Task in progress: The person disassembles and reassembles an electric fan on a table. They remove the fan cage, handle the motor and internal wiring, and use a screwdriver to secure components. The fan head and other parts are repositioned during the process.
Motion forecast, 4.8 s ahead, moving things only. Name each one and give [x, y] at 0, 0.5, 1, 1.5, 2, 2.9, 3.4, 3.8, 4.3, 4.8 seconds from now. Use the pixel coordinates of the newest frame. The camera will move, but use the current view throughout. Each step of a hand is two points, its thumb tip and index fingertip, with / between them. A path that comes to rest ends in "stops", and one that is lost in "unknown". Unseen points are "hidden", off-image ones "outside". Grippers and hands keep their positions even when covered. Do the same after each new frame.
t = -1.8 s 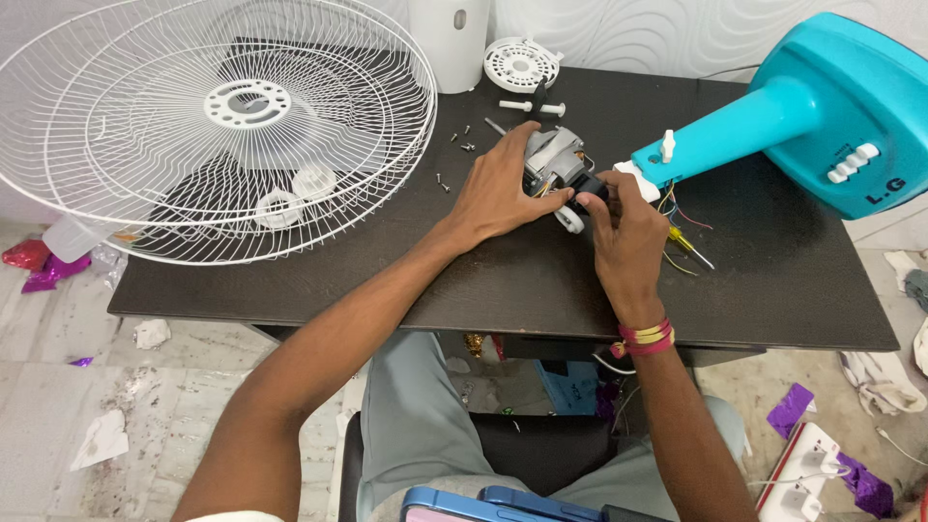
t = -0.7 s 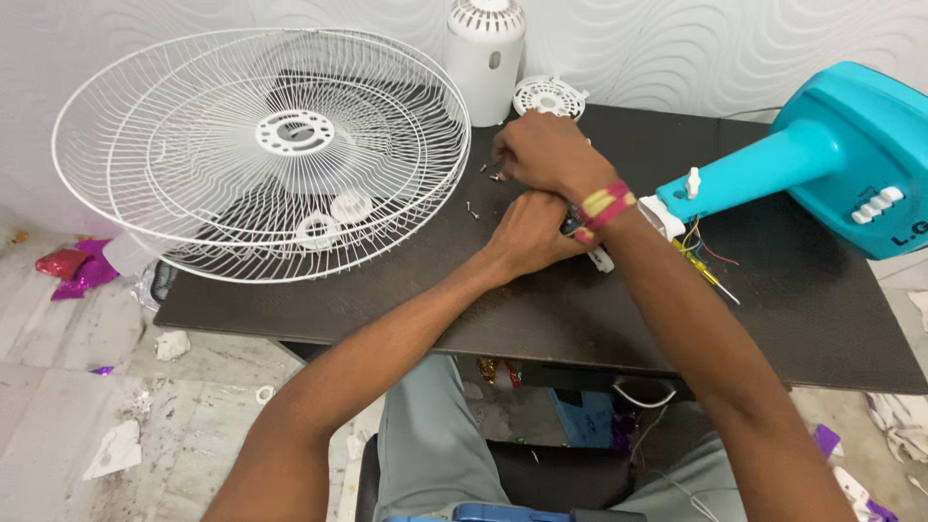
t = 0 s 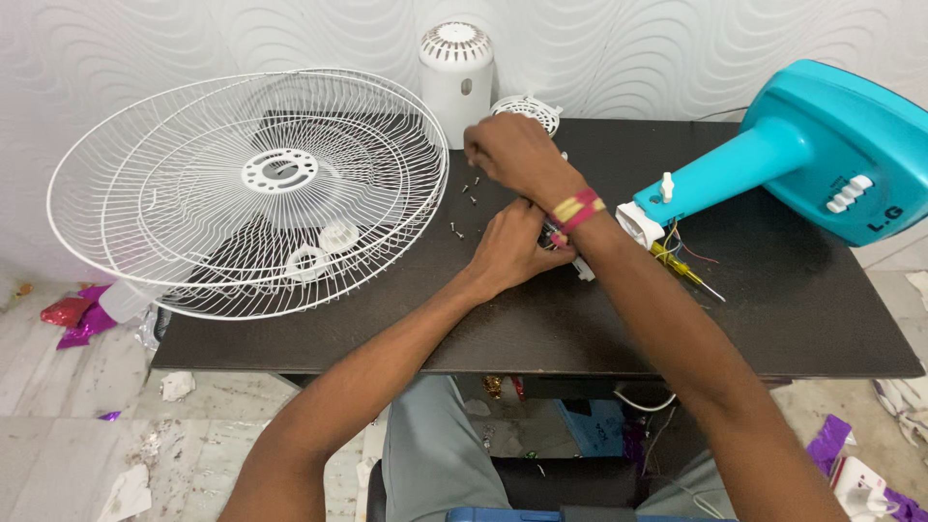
fan motor with black gearbox: [560, 238] [575, 215] [574, 218] [572, 228] [580, 234] [583, 231] stops
small metal screw: [533, 201] [634, 209] [604, 229] [602, 227] [609, 219] [601, 240] [598, 239] [600, 235] [603, 233] hidden
left hand: [574, 252]/[550, 212] [579, 248]/[560, 178] [581, 247]/[561, 178] [586, 263]/[587, 210] stops
right hand: [472, 157]/[475, 155] [635, 215]/[644, 199] [609, 234]/[613, 224] [615, 226]/[618, 221] [619, 219]/[621, 216] [608, 239]/[615, 229] [603, 239]/[609, 230] [604, 235]/[613, 226] [608, 236]/[608, 222] [599, 234]/[599, 220]

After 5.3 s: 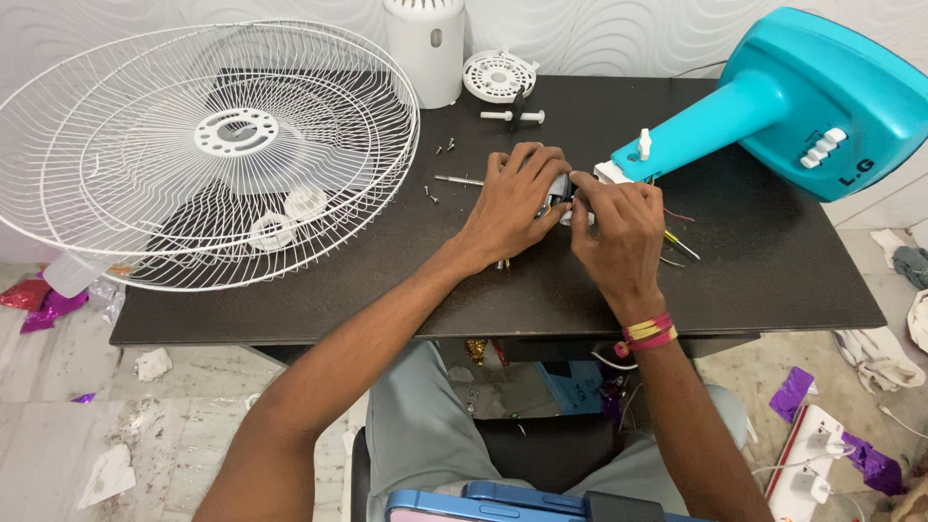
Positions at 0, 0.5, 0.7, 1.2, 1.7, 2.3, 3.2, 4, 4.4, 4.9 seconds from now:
right hand: [577, 198]/[575, 176] [580, 200]/[586, 180] [577, 193]/[586, 176] [597, 193]/[612, 181] [521, 300]/[522, 276] [550, 273]/[544, 262] [583, 191]/[584, 182] [588, 193]/[585, 186] [593, 195]/[597, 184] [571, 217]/[582, 209]

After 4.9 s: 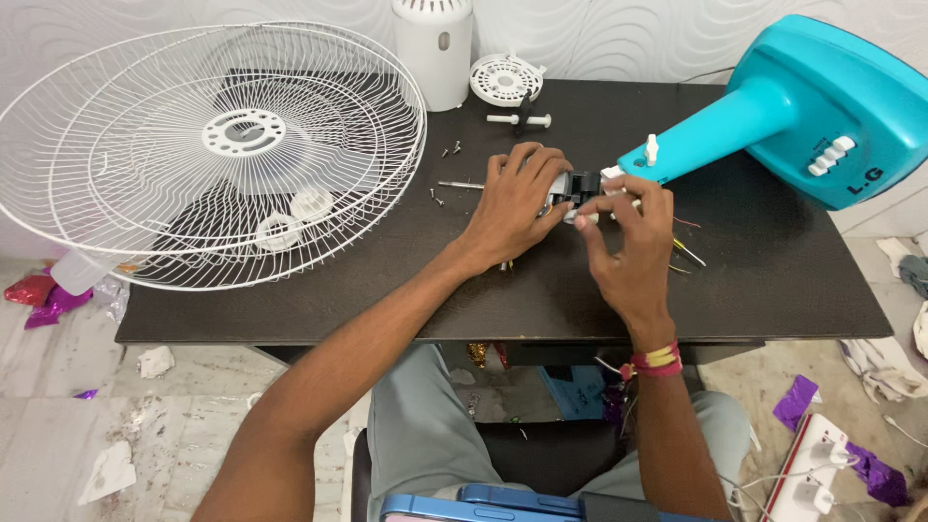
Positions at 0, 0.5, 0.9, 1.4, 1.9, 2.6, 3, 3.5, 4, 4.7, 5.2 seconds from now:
small metal screw: [595, 199] [595, 202] [572, 196] [572, 201] [582, 201] [575, 199] [571, 198] [575, 196] [583, 192] [575, 199] [569, 199]
right hand: [577, 220]/[588, 212] [596, 207]/[601, 200] [579, 196]/[584, 188] [574, 198]/[579, 188] [591, 199]/[593, 194] [588, 195]/[594, 190] [575, 196]/[582, 191] [587, 195]/[590, 191] [592, 192]/[599, 183] [580, 192]/[581, 192] [569, 199]/[576, 194]

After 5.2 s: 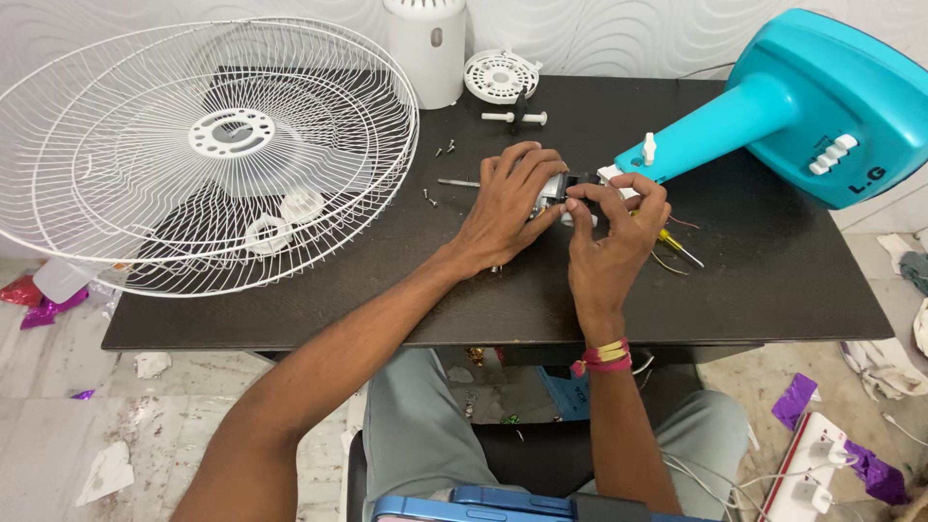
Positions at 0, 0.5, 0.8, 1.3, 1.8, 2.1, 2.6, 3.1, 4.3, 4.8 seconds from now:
yellow-handled screwdriver: [670, 241] [670, 241] [670, 241] [670, 241] [653, 227] [645, 222] [645, 231] [812, 219] [645, 212] [642, 212]
right hand: [563, 200]/[571, 195] [563, 206]/[595, 182] [565, 203]/[600, 183] [559, 209]/[596, 180] [629, 210]/[643, 197] [667, 224]/[662, 213] [652, 252]/[666, 223] [796, 230]/[799, 218] [635, 204]/[663, 201] [682, 208]/[678, 183]

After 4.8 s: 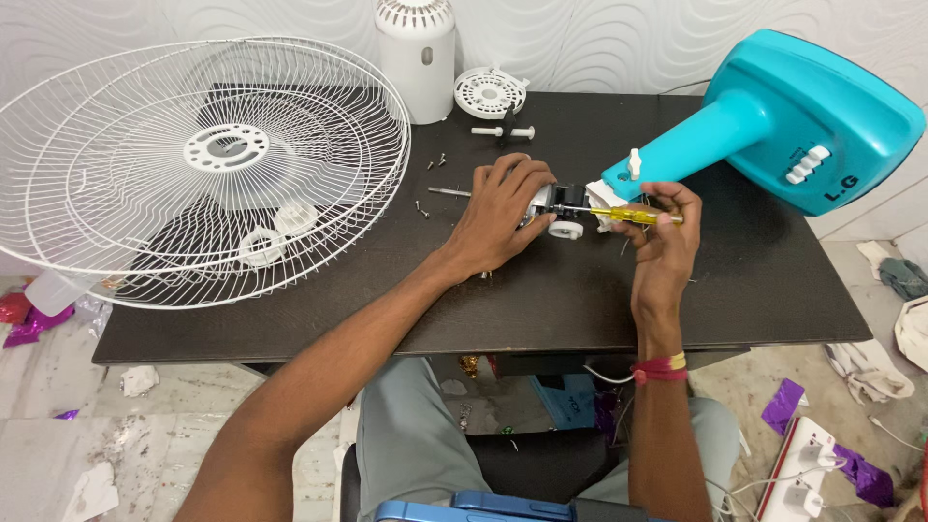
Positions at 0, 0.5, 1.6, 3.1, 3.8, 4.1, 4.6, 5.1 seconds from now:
yellow-handled screwdriver: [626, 215] [624, 213] [622, 210] [621, 216] [621, 218] [612, 223] [603, 227] [601, 228]
right hand: [666, 212]/[661, 188] [667, 208]/[657, 191] [641, 202]/[649, 202] [639, 214]/[640, 209] [635, 215]/[635, 210] [626, 214]/[632, 225] [615, 212]/[618, 220] [616, 219]/[617, 240]

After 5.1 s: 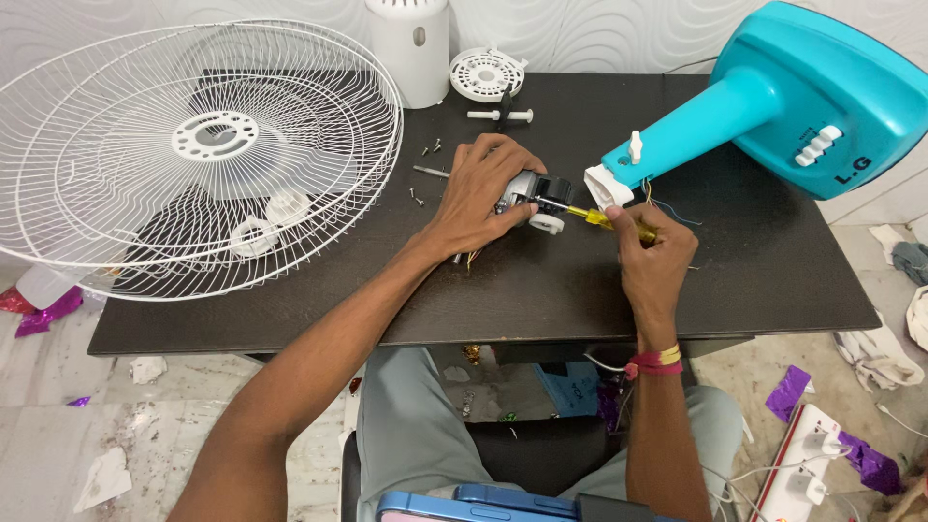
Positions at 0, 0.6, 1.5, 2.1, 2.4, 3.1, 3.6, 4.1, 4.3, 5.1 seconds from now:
right hand: [612, 208]/[614, 230] [619, 210]/[621, 229] [622, 212]/[610, 221] [637, 208]/[624, 236] [644, 220]/[641, 217] [639, 217]/[637, 217] [625, 216]/[627, 214] [614, 217]/[629, 211] [621, 208]/[615, 221] [613, 214]/[612, 218]

